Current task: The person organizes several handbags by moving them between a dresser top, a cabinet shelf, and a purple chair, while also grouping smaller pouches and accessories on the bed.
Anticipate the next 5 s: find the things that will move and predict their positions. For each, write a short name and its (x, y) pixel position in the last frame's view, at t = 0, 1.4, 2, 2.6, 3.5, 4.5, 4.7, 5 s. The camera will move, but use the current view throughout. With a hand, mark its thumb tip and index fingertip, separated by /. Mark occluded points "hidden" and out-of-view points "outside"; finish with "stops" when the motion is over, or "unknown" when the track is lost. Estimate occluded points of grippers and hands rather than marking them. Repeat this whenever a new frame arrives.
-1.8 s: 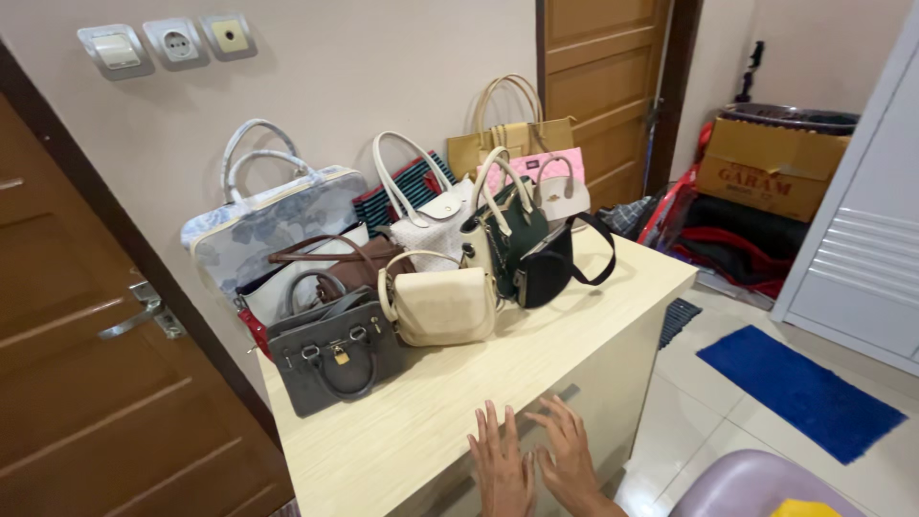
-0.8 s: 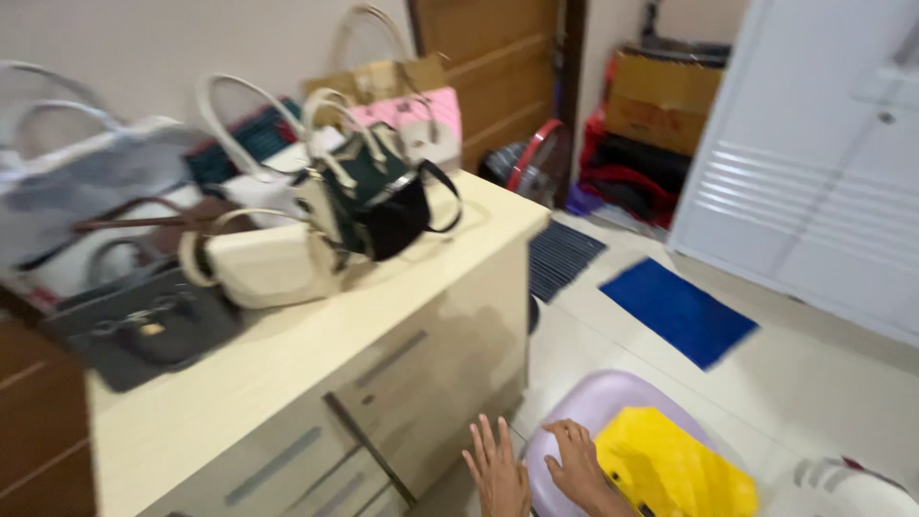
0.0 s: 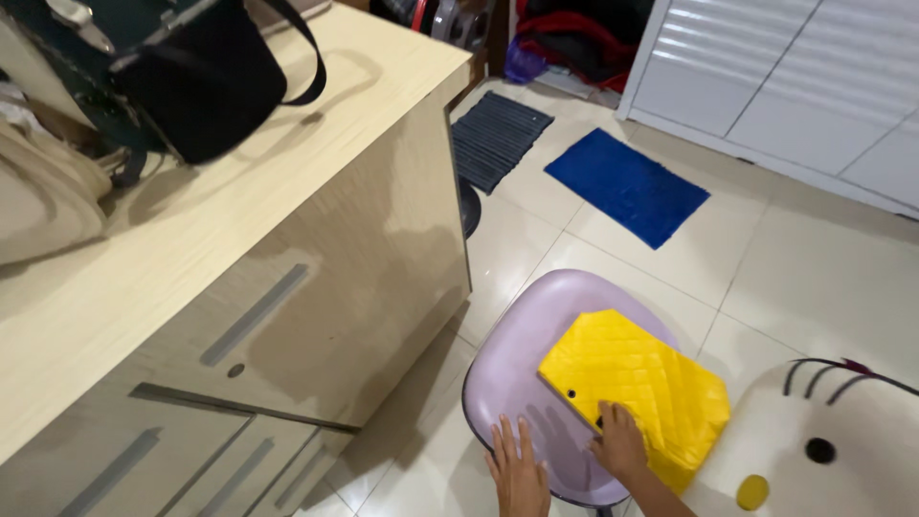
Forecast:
yellow quilted bag: (636, 393) (371, 451) (316, 496) outside (372, 509) (382, 486) (390, 453) (385, 402)
cream cabinet door: (337, 302) (337, 302) (371, 299) (416, 335) (521, 364) (512, 329) stops
left hand: (544, 466)/(519, 421) (369, 445)/(368, 436) (313, 504)/(302, 488) outside (348, 511)/(330, 490) (317, 482)/(285, 464) (345, 487)/(305, 444) (354, 447)/(320, 409)
right hand: (589, 443)/(600, 399) (394, 471)/(383, 460) (296, 337)/(284, 338) (375, 364)/(379, 374) (567, 389)/(551, 399) (476, 509)/(487, 462) (477, 477)/(489, 435) (465, 432)/(478, 398)

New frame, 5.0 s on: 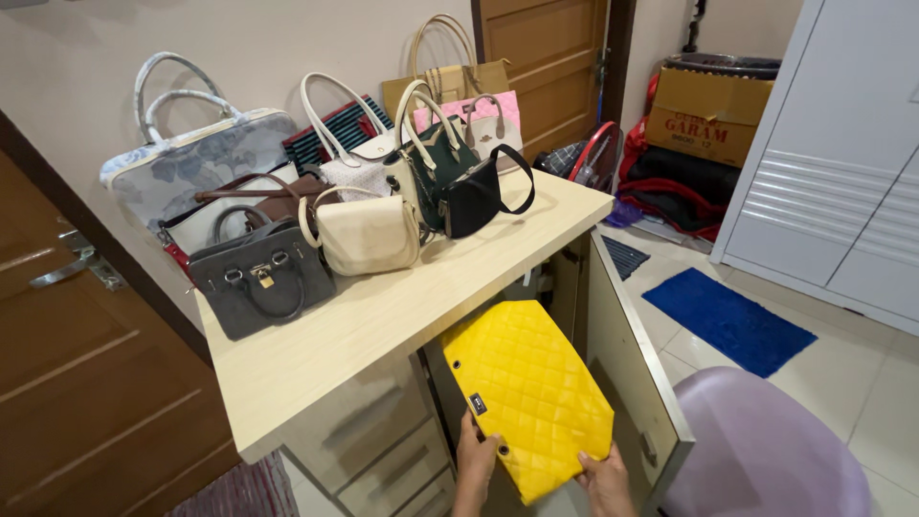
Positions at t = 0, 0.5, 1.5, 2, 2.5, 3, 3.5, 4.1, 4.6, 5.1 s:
yellow quilted bag: (528, 398) (519, 372) (519, 371) (508, 353) (514, 363) (489, 397) (474, 370) (463, 335) (482, 327) (469, 326)
cream cabinet door: (629, 373) (629, 373) (629, 373) (629, 373) (629, 373) (629, 373) (629, 373) (629, 373) (629, 373) (610, 379)
left hand: (498, 433)/(474, 404) (500, 417)/(469, 387) (502, 425)/(463, 402) (473, 401)/(461, 377) (482, 408)/(465, 398) (473, 448)/(450, 430) (461, 417)/(438, 402) (443, 356)/(441, 348) (493, 378)/(466, 378) (505, 390)/(465, 356)
right hand: (579, 448)/(589, 426) (555, 412)/(567, 391) (549, 401)/(561, 381) (550, 363)/(544, 357) (557, 382)/(552, 372) (538, 417)/(536, 392) (522, 383)/(520, 357) (489, 338)/(501, 333) (503, 335)/(502, 325) (614, 352)/(645, 334)

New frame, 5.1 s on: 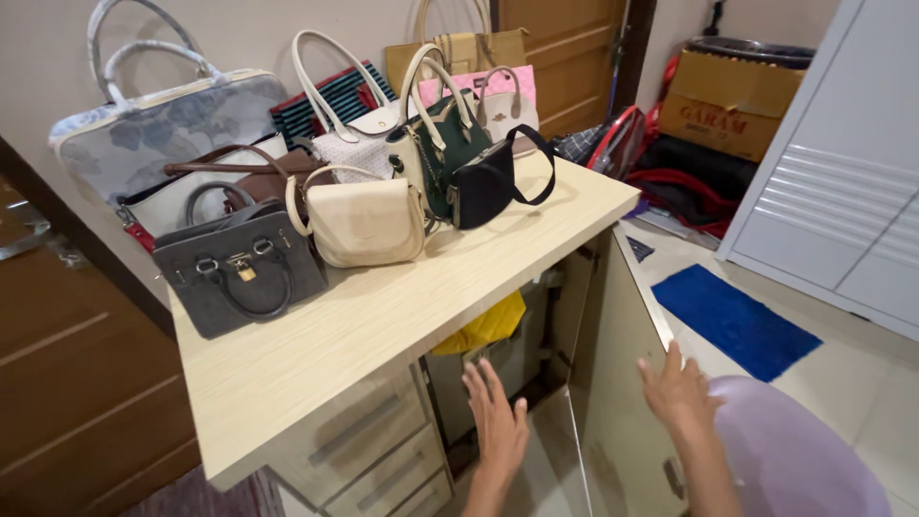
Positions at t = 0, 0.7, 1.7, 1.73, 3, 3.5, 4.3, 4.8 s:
cream cabinet door: (632, 388) (540, 371) (539, 329) stops
cream flap handbag: (366, 223) (366, 223) (366, 223) (366, 223) (391, 223) (389, 216) (333, 82) (260, 93)
left hand: (522, 400)/(480, 362) (496, 390)/(434, 343) (444, 369)/(421, 343) (443, 369)/(421, 343) (314, 247)/(265, 216) (321, 237)/(281, 235) (278, 152)/(274, 122) (207, 153)/(194, 138)
right hand: (642, 362)/(676, 344) (518, 346)/(533, 344) (483, 341)/(490, 352) (483, 337)/(490, 348) (375, 235)/(373, 191) (382, 232)/(377, 194) (321, 94)/(302, 55) (253, 114)/(225, 80)

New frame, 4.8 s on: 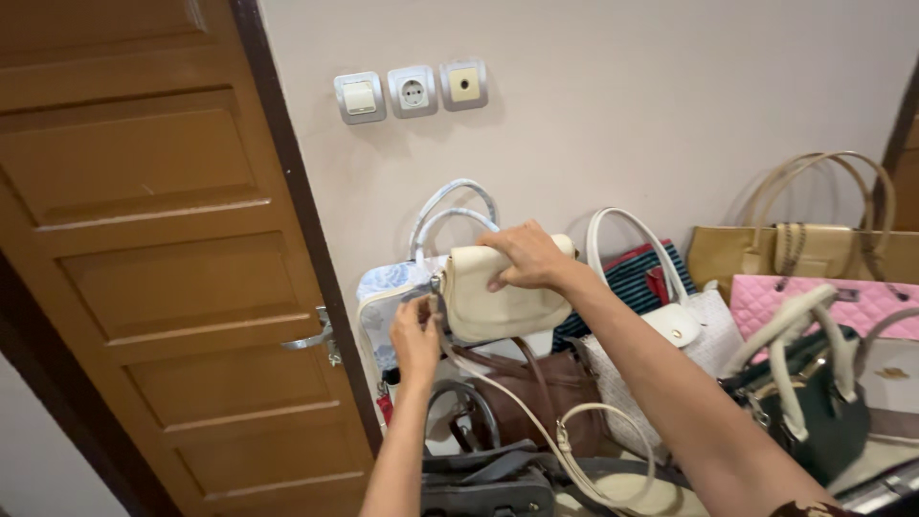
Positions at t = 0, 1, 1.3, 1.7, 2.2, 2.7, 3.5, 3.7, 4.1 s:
cream flap handbag: (505, 292) (492, 271) (461, 445) stops
left hand: (434, 315)/(429, 297) (445, 341)/(419, 312) (466, 363)/(436, 323) (473, 425)/(454, 384) (497, 513)/(491, 471) outside outside outside outside
right hand: (492, 293)/(478, 252) (543, 297)/(558, 257) (561, 336)/(564, 299) (596, 411)/(592, 386) outside outside outside outside outside

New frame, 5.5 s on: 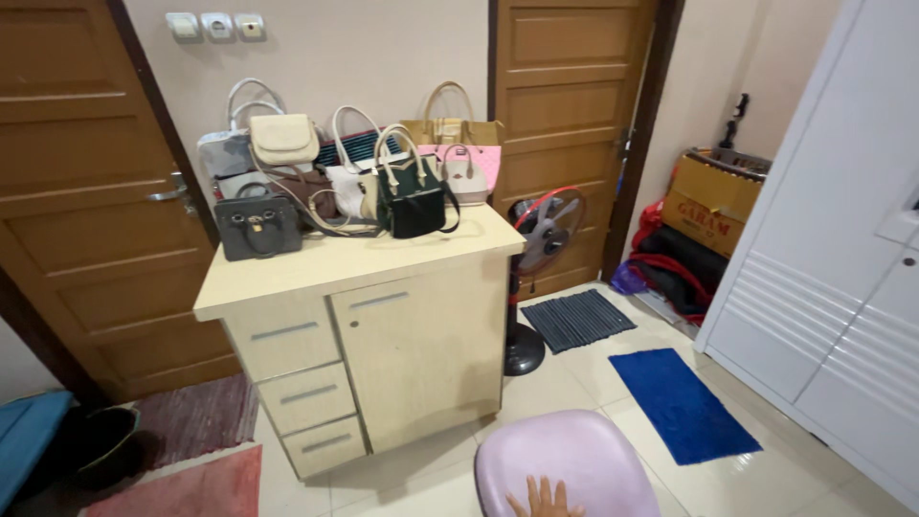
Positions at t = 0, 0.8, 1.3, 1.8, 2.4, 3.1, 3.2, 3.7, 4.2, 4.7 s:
purple swivel chair with Hello Kitty backrest: (563, 471) (572, 506) outside outside outside outside outside outside outside outside
left hand: (578, 499)/(557, 467) outside outside outside outside outside outside outside unknown
right hand: outside/(654, 504) outside outside outside outside outside outside unknown

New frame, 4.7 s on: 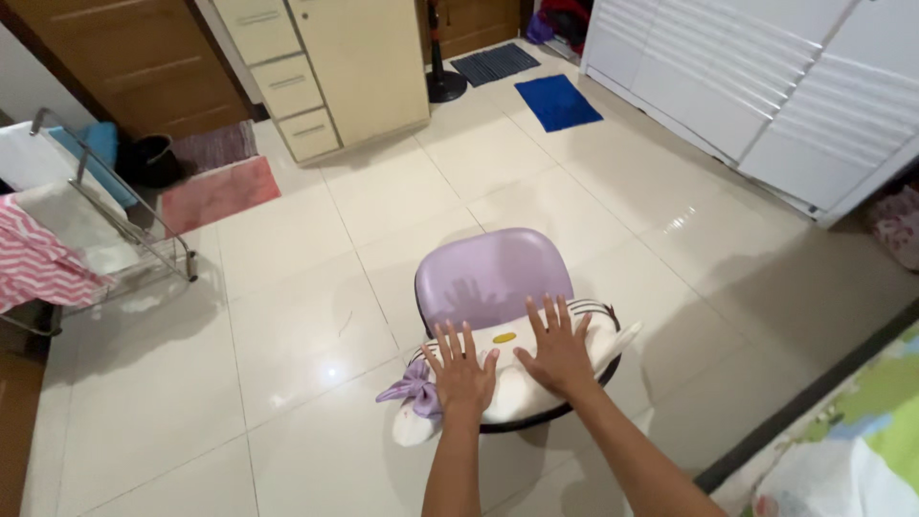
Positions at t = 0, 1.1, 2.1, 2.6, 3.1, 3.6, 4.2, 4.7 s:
purple swivel chair with Hello Kitty backrest: (498, 304) (513, 414) outside outside outside stops
left hand: (496, 352)/(463, 325) outside outside outside outside outside outside outside
right hand: (516, 352)/(531, 301) outside/(598, 499) outside outside outside outside outside outside

